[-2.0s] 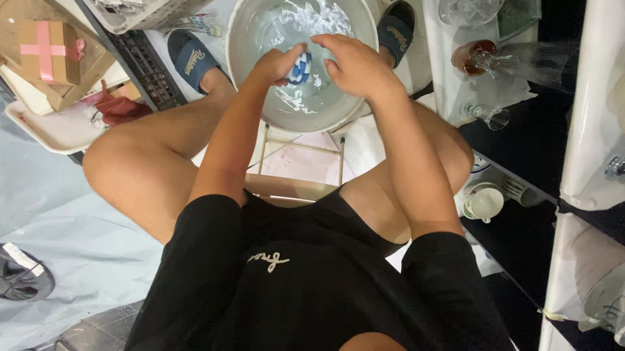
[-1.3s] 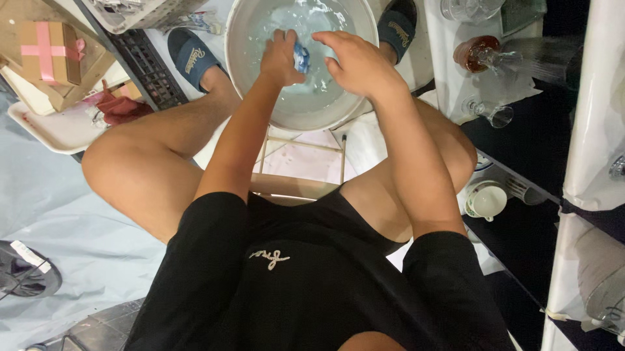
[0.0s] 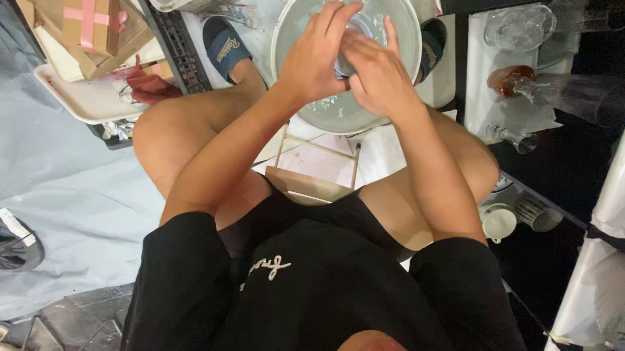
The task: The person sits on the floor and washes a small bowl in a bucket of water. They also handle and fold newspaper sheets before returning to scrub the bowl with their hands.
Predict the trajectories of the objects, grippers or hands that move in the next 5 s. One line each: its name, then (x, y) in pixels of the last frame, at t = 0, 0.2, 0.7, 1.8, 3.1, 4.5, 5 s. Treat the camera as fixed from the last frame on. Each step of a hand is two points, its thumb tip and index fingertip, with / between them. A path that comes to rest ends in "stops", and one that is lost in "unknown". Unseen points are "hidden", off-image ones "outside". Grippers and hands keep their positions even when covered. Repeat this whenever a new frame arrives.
small blue and white bowl: (351, 49) (352, 49) (347, 49) (347, 45) (318, 86) (331, 53) (342, 52)
left hand: (352, 76)/(358, 6) (346, 77)/(355, 6) (342, 76)/(353, 17) (339, 74)/(359, 12) (328, 101)/(301, 56) (339, 72)/(326, 29) (337, 81)/(345, 23)
right hand: (357, 76)/(340, 48) (357, 91)/(338, 65) (361, 87)/(338, 72) (354, 84)/(331, 62) (371, 68)/(365, 41) (366, 70)/(355, 45) (362, 69)/(338, 57)

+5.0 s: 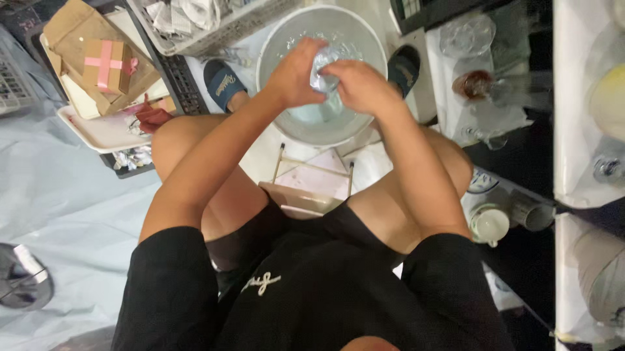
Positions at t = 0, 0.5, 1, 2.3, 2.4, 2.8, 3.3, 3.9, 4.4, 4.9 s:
small blue and white bowl: (325, 70) (321, 72) (331, 62) (326, 65) (329, 68) (331, 66) (336, 63) (331, 59) (334, 60) (325, 74)
left hand: (323, 96)/(325, 45) (317, 98)/(324, 49) (320, 88)/(330, 40) (319, 90)/(327, 46) (322, 92)/(327, 46) (324, 88)/(329, 45) (328, 84)/(332, 34) (321, 81)/(331, 36) (325, 80)/(332, 36) (313, 93)/(332, 51)
right hand: (344, 83)/(321, 74) (348, 95)/(319, 76) (343, 102)/(324, 88) (348, 98)/(321, 87) (351, 95)/(325, 86) (344, 96)/(318, 82) (341, 96)/(316, 72) (337, 89)/(316, 67) (337, 91)/(323, 72) (339, 97)/(321, 68)

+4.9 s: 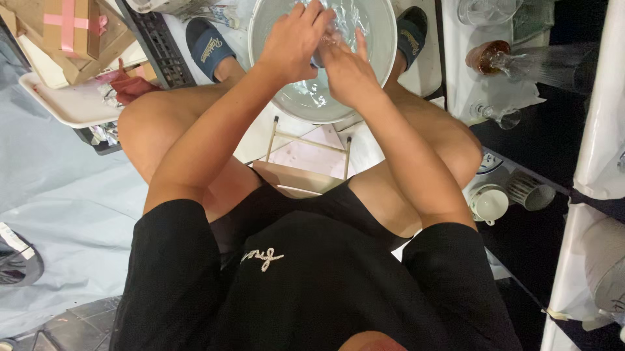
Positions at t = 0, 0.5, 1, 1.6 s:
small blue and white bowl: (321, 43) (318, 41) (303, 44) (300, 54)
left hand: (309, 66)/(329, 15) (306, 64)/(324, 14) (296, 69)/(309, 19) (294, 81)/(292, 34)
right hand: (338, 70)/(318, 36) (335, 80)/(313, 54) (339, 70)/(317, 42) (338, 70)/(320, 48)

